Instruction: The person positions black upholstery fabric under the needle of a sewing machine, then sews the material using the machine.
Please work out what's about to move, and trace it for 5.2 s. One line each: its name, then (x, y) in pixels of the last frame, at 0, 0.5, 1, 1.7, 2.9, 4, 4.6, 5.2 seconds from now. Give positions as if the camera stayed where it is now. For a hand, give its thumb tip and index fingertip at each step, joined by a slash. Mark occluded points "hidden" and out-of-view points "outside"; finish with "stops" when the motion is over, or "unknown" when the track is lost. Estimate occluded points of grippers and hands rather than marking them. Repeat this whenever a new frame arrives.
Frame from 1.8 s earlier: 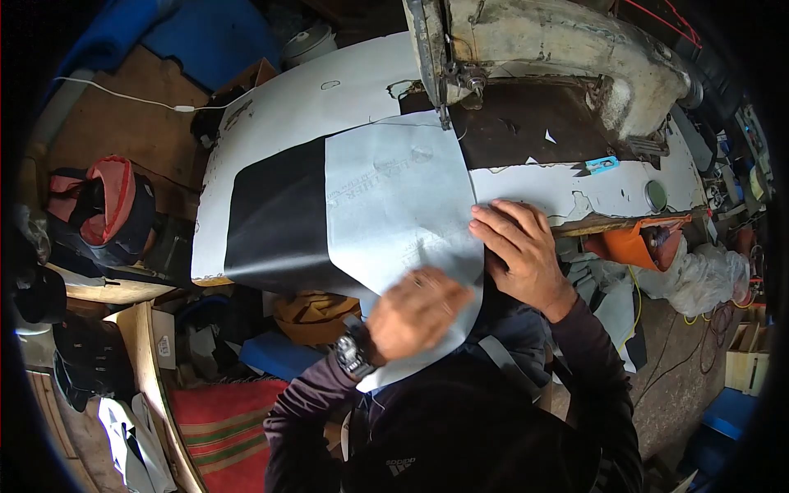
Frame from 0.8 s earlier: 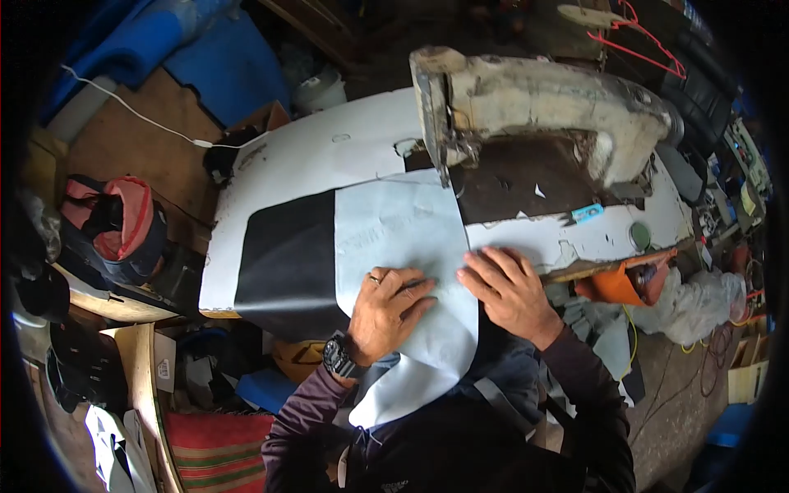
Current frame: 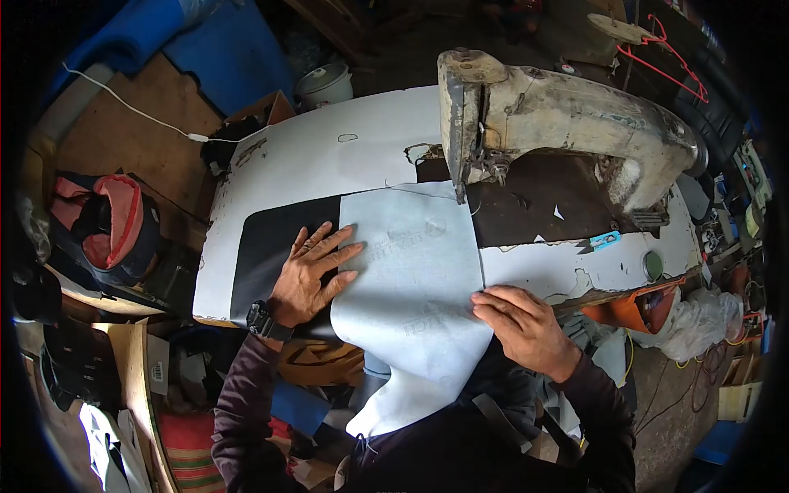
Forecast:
black upholstery fabric with pale grey backing: (380, 271) (391, 268) (387, 272) (382, 241) (378, 258) (381, 298) (386, 290) (381, 274)
left hand: (354, 278)/(357, 250) (343, 267)/(349, 238) (357, 281)/(362, 254) (355, 240)/(362, 217) (357, 191)/(356, 175) (443, 348)/(465, 320) (463, 393)/(472, 394) (460, 389)/(476, 388)
right hand: (487, 322)/(479, 310) (488, 333)/(479, 324) (491, 330)/(485, 320) (488, 294)/(478, 279) (452, 377)/(446, 359) (460, 455)/(459, 453) (528, 330)/(531, 309) (490, 324)/(478, 307)

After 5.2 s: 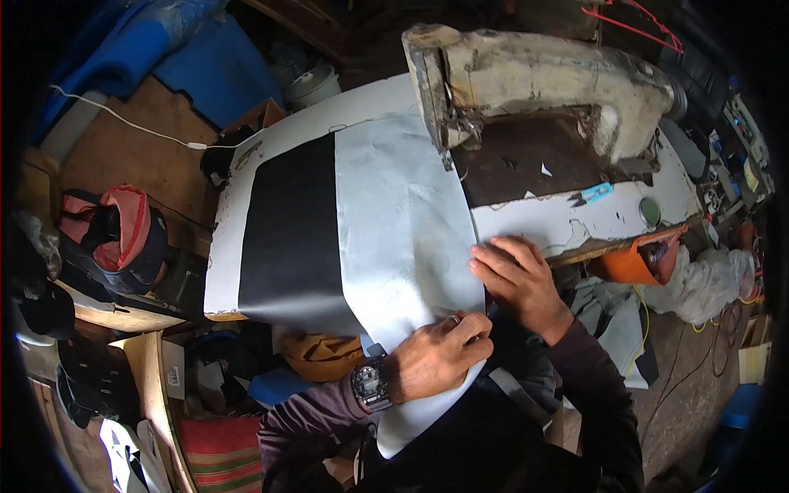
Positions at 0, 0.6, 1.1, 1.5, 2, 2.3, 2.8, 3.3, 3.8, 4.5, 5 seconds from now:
black upholstery fabric with pale grey backing: (376, 240) (377, 221) (374, 209) (373, 198) (371, 187) (372, 193) (376, 202) (380, 226) (381, 207) (376, 197) (372, 199)
blue thread snips: (594, 194) (594, 194) (594, 194) (594, 194) (594, 194) (594, 194) (594, 194) (594, 194) (589, 192) (490, 195) (481, 198)
left hand: (467, 349)/(482, 345) (373, 266)/(360, 218) (373, 248)/(359, 205) (370, 222)/(357, 184) (367, 187)/(355, 157) (367, 178)/(355, 150) (385, 226)/(385, 209) (491, 293)/(453, 253) (456, 258)/(465, 240) stops
right hand: (490, 282)/(475, 263) (487, 278)/(477, 269) (484, 260)/(476, 249) (480, 233)/(469, 219) (468, 198)/(459, 185) (473, 200)/(462, 186) (453, 312)/(450, 291) (472, 375)/(473, 369) (596, 206)/(582, 189) (486, 203)/(495, 194) (482, 200)/(490, 191)

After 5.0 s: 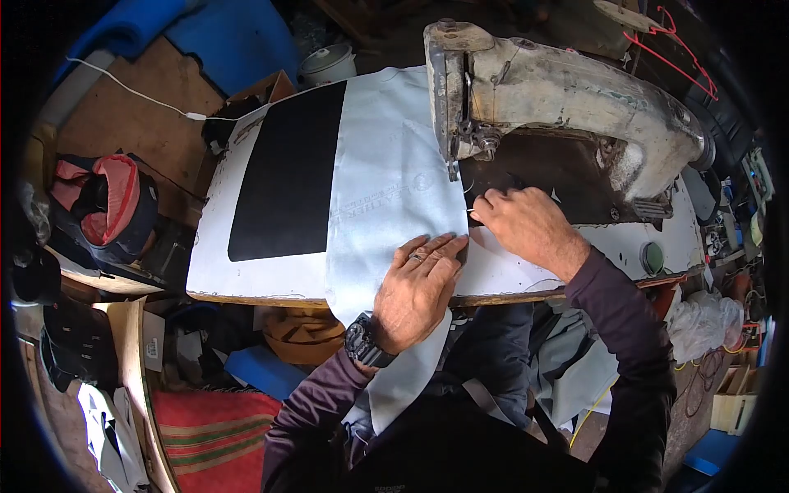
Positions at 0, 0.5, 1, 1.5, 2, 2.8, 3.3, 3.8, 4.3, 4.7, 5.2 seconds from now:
black upholstery fabric with pale grey backing: (367, 203) (366, 205) (365, 208) (366, 211) (369, 213) (369, 194) (370, 189) (369, 183) (368, 178) stops
blue thread snips: (483, 213) (487, 215) (486, 231) (481, 244) (575, 208) stops
left hand: (450, 274)/(454, 264) (450, 274)/(453, 266) (451, 277)/(451, 270) (451, 279)/(449, 274) (460, 341)/(464, 313) (367, 263)/(380, 242) (365, 266)/(376, 246) (371, 253)/(382, 232) (367, 240)/(378, 218) (373, 235)/(385, 212) (374, 235)/(385, 211)
right hand: (484, 219)/(494, 210) (495, 222)/(499, 217) (488, 234)/(496, 229) (488, 249)/(499, 243) (483, 311)/(461, 267) (486, 298)/(459, 266) (483, 307)/(453, 278) (481, 295)/(451, 267) (468, 273)/(450, 249) (452, 283)/(438, 252) (464, 291)/(443, 258)

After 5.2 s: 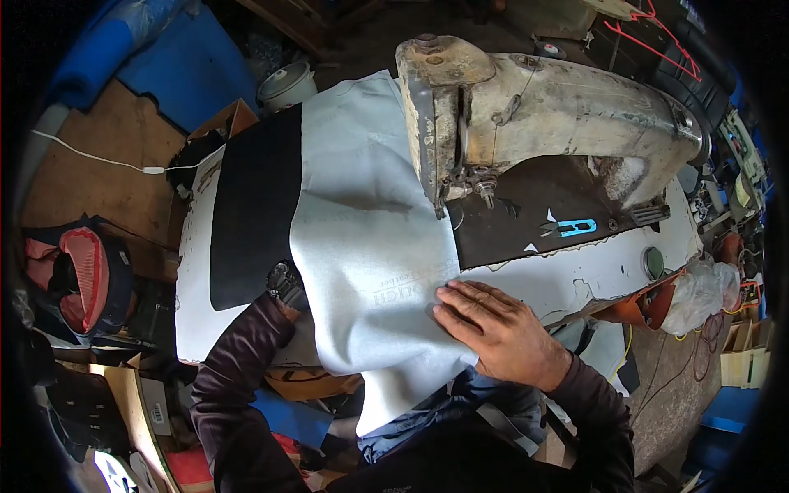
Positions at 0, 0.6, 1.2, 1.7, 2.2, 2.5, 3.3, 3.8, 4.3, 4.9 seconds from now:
black upholstery fabric with pale grey backing: (345, 222) (344, 226) (331, 228) (334, 228) (333, 229) (331, 241) (332, 249) (329, 257) (336, 271) (340, 282)
left hand: (361, 285)/(369, 256) (365, 286)/(373, 256) (356, 258)/(364, 228) (388, 249)/(396, 219) (391, 264)/(400, 230) (398, 276)/(407, 241) (405, 288)/(413, 250) (391, 286)/(400, 247) (413, 304)/(422, 264) (413, 321)/(421, 279)
right hand: (467, 340)/(442, 311) (464, 328)/(440, 293) (433, 323)/(420, 269) (420, 323)/(408, 275) (417, 323)/(408, 276) (430, 330)/(417, 280) (437, 326)/(426, 277) (434, 317)/(423, 268) (452, 314)/(437, 267) (437, 308)/(426, 262)

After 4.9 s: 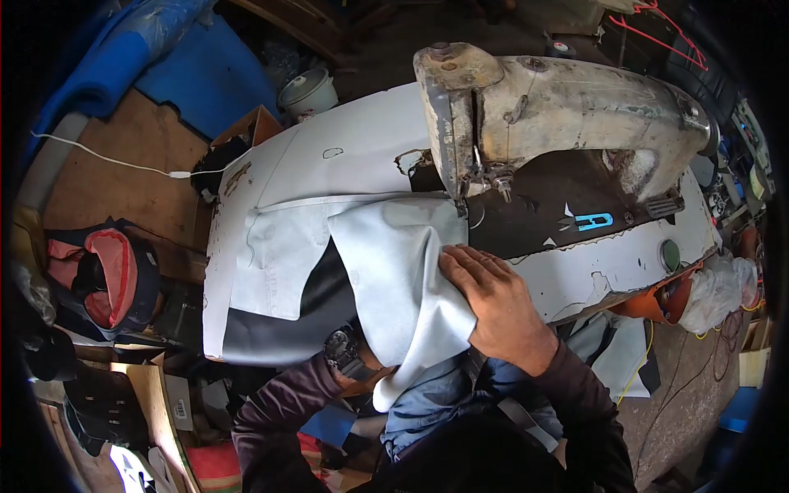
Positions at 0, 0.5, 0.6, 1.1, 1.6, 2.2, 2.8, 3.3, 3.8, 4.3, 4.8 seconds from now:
black upholstery fabric with pale grey backing: (367, 277) (373, 285) (373, 285) (376, 291) (376, 300) (403, 332) (396, 323) (380, 312) (380, 302) (375, 287) (375, 270)
left hand: (437, 315)/(445, 274) (465, 330)/(473, 287) (465, 330)/(473, 288) (352, 315)/(360, 302) (341, 274)/(335, 291) (357, 296)/(341, 263) (463, 347)/(482, 330) (436, 340)/(443, 321) (345, 328)/(344, 294) (346, 318)/(344, 283) (342, 286)/(341, 254)
right hand: (460, 300)/(449, 256) (486, 290)/(459, 253) (485, 287)/(460, 251) (513, 382)/(506, 370) (434, 390)/(436, 384) (487, 422)/(467, 419) (491, 419)/(487, 414) (501, 344)/(486, 326) (501, 348)/(492, 337) (500, 336)/(493, 325) (498, 300)/(487, 285)

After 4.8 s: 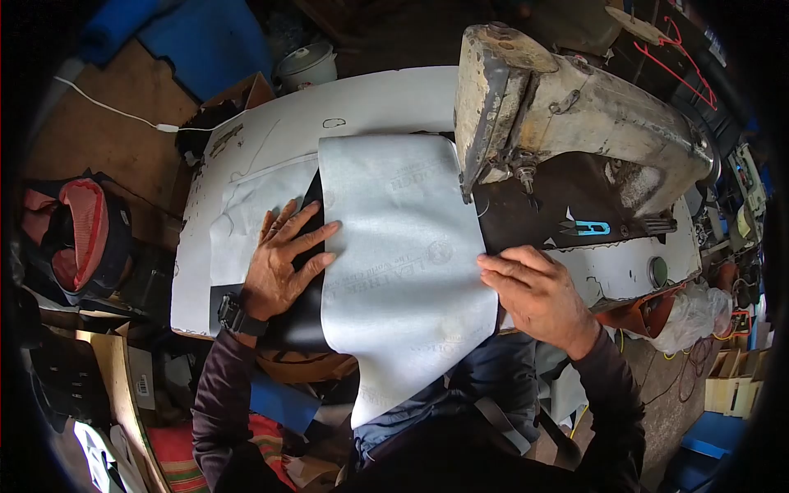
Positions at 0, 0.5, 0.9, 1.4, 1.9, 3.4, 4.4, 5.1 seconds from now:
black upholstery fabric with pale grey backing: (372, 249) (370, 231) (365, 240) (367, 243) (380, 279) (384, 286) (375, 245) (372, 224)
left hand: (332, 263)/(333, 228) (331, 220)/(331, 193) (330, 202)/(335, 176) (330, 199)/(330, 174) (319, 178)/(313, 149) (464, 391)/(474, 389) (353, 288)/(348, 247) (351, 251)/(349, 212)
right hand: (498, 294)/(489, 276) (490, 250)/(481, 234) (493, 244)/(479, 229) (426, 350)/(422, 333) (462, 436)/(445, 434) (502, 347)/(494, 324) (500, 339)/(494, 326) (498, 303)/(491, 285)

